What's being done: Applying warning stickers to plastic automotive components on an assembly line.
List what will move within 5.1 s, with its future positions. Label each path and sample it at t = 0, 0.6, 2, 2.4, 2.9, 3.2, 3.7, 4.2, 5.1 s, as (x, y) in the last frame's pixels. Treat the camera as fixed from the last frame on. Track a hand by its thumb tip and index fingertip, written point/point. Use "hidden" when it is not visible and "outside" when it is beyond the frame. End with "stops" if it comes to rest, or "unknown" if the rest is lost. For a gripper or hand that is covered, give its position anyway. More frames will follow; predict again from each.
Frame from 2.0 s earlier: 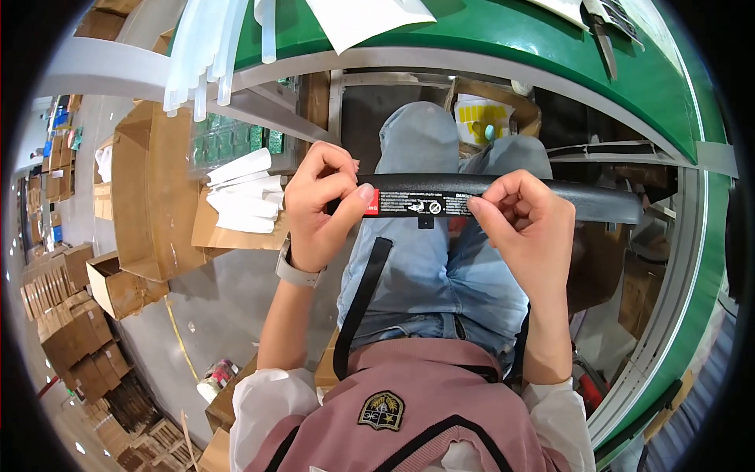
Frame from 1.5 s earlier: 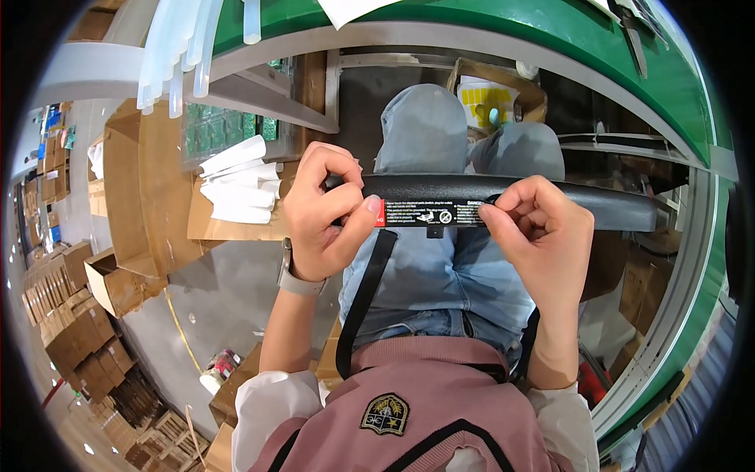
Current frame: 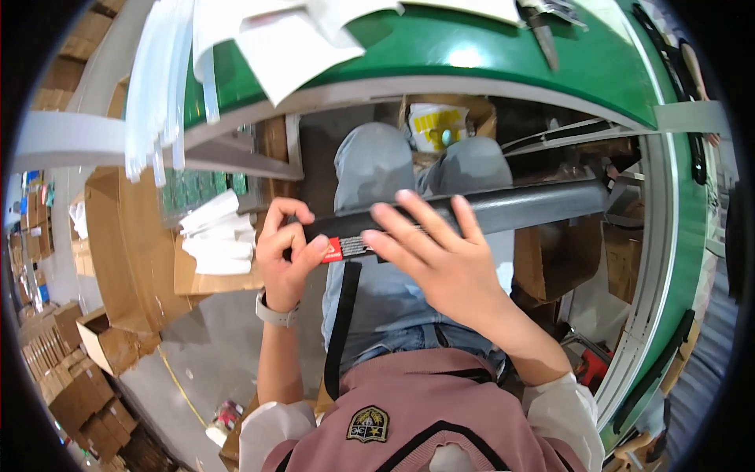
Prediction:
black plastic panel: (454, 217) (590, 209) (710, 243) (710, 243) (710, 243) hidden hidden hidden hidden
black plastic panel: (655, 372) (655, 372) (706, 357) (652, 335) (421, 246) (439, 250) stops
white sticker backing strip: hidden outside outside outside outside outside (406, 79) (572, 188) (424, 290)
left hand: (324, 243)/(293, 262) (237, 228)/(246, 232) (570, 372)/(614, 327) (506, 401)/(543, 353) (308, 246)/(302, 222) (296, 222)/(290, 200) outside (535, 201)/(550, 146) (531, 205)/(516, 183)
right hand: (415, 263)/(384, 231) (638, 343)/(651, 328) unknown

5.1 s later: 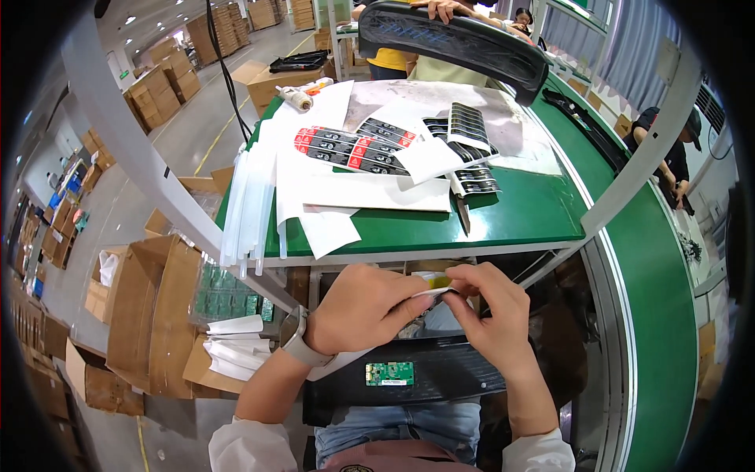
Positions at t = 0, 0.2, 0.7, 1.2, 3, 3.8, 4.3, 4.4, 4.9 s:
black plastic panel: (419, 375) (419, 375) (419, 375) (419, 375) (428, 358) (410, 343) (394, 340) (393, 339) (386, 340)
red and black warning sticker: hidden hidden hidden (421, 314) (519, 311) (366, 340) (351, 336) stops
white sticker backing strip: (372, 336) (374, 330) (372, 328) (381, 344) (327, 182) stops
left hand: (426, 304)/(423, 297) (425, 303)/(420, 297) (428, 294)/(414, 301) (427, 282)/(413, 289) (349, 362)/(363, 337) (336, 330)/(345, 328) (332, 339)/(326, 343) (331, 341)/(324, 345) (330, 349)/(315, 349)
right hand: (448, 294)/(453, 284) (445, 295)/(449, 286) (448, 294)/(451, 285) (445, 290)/(448, 272) (522, 359)/(528, 342) (432, 353)/(433, 348) (402, 345)/(410, 347) (400, 345)/(409, 347) (397, 352)/(406, 354)

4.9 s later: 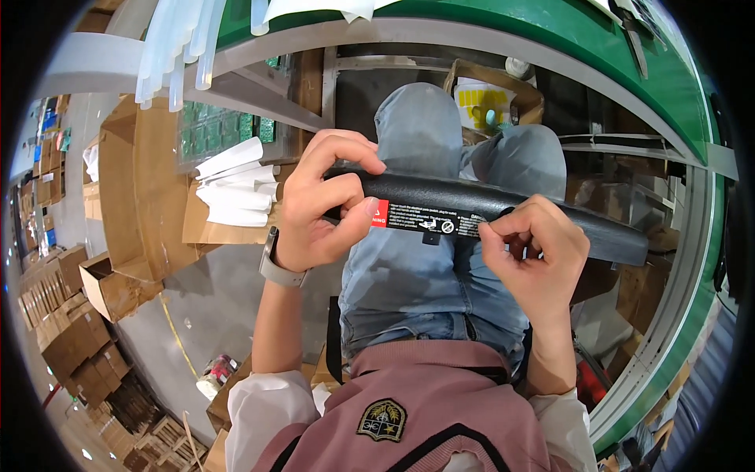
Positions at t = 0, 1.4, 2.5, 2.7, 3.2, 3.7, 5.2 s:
black plastic panel: (484, 210) (478, 208) (628, 233) (691, 351) hidden hidden hidden
white sticker backing strip: outside outside outside outside outside outside (482, 129)
left hand: (367, 207)/(341, 210) (365, 202)/(320, 211) (245, 173)/(262, 173) (387, 165)/(382, 176) (424, 176)/(417, 176) outside (378, 194)/(381, 184)
right hand: (487, 226)/(505, 237) (484, 229)/(516, 203) (654, 383)/(656, 381) (659, 383)/(658, 381) unknown

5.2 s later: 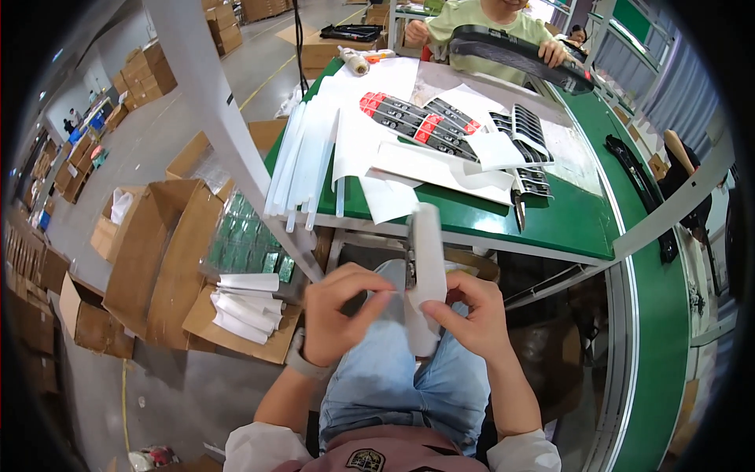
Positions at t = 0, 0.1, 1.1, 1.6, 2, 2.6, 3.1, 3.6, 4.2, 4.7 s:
black plastic panel: hidden hidden hidden hidden hidden hidden outside (658, 455) (626, 467) (461, 347)
red and black warning sticker: (409, 262) (351, 288) (326, 309) (314, 318) (344, 329) (515, 354) hidden hidden (668, 427) (501, 318)
white sticker backing strip: (425, 277) (410, 292) (251, 270) stops
left hand: (376, 295)/(379, 288) (319, 296)/(318, 293) (244, 360)/(241, 356) (291, 358)/(287, 346) (306, 355)/(311, 345) (412, 359)/(433, 349) unknown
right hand: (425, 308)/(425, 292) (425, 312)/(423, 297) (285, 312)/(289, 314) (352, 291)/(344, 293) (378, 298)/(370, 303) (545, 369)/(548, 372) outside (615, 454)/outside (615, 456)/(658, 439) (514, 363)/(521, 352)

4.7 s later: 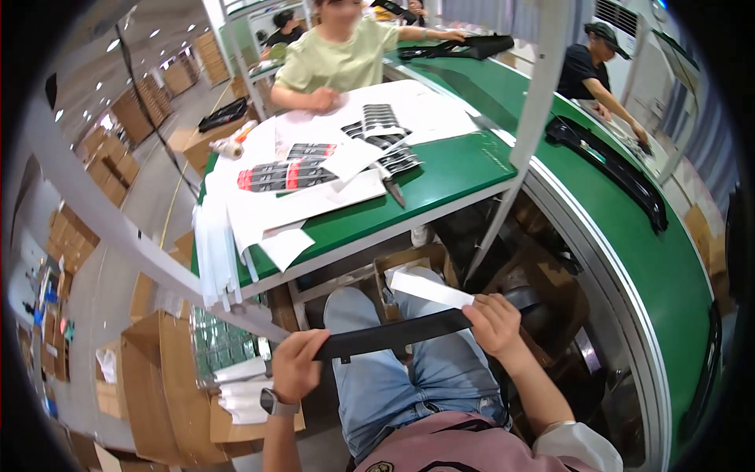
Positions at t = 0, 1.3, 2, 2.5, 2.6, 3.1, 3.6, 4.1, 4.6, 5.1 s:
black plastic panel: (395, 334) (353, 311) (345, 320) (339, 320) (338, 320) (339, 322) (347, 324) (348, 324) (411, 312) (427, 331)
red and black warning sticker: (431, 290) (349, 346) (345, 345) (346, 348) (347, 348) (346, 351) (345, 353) (343, 354) (332, 359) (354, 331)
left hand: (325, 359)/(331, 334) (322, 352)/(317, 353) (316, 349)/(311, 357) (320, 353)/(312, 361) (320, 353)/(311, 362) (321, 355)/(302, 368) (319, 355)/(302, 370) (318, 355)/(302, 371) (306, 355)/(297, 368) (262, 341)/(268, 345)
right hand: (472, 318)/(466, 306) (385, 342)/(387, 336) (375, 331)/(381, 330) (376, 336)/(382, 333) (376, 336)/(382, 333) (378, 336)/(382, 334) (376, 340)/(381, 336) (368, 342)/(385, 333) (375, 360)/(348, 337) (535, 316)/(527, 300)

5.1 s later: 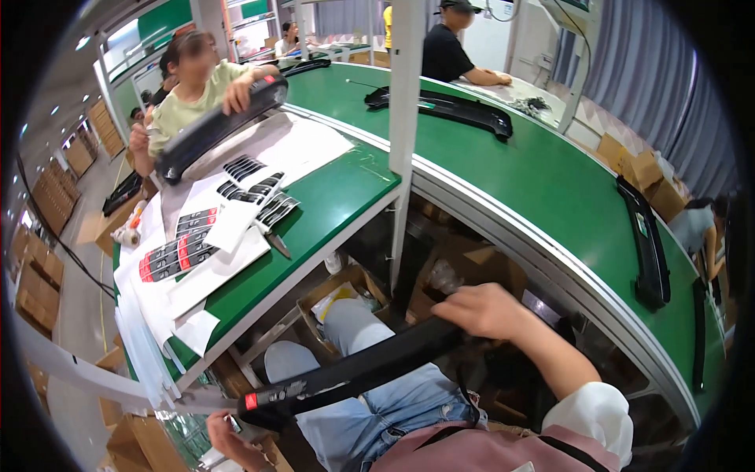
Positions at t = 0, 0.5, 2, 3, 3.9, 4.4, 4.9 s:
black plastic panel: (354, 372) (571, 175) (493, 68) hidden hidden hidden hidden
black plastic panel: (645, 242) (645, 242) (398, 355) (340, 410) stops
long sheet of warning stickers: (218, 274) (218, 274) (218, 274) (204, 280) (216, 300) (237, 301) (220, 286)
red and black warning sticker: hidden hidden hidden hidden hidden (237, 354) (238, 319)
left hand: (219, 422)/(226, 423) (258, 395)/(266, 403) (229, 369)/(269, 351) (215, 382)/(210, 376) (218, 324)/(203, 299) (234, 322)/(224, 298) (207, 291)/(199, 278)
right hand: (463, 315)/(447, 304) (592, 217)/(593, 219) (574, 268)/(565, 253) (226, 278)/(228, 277) (242, 312)/(220, 299) (256, 319)/(241, 310) (269, 313)/(260, 308)

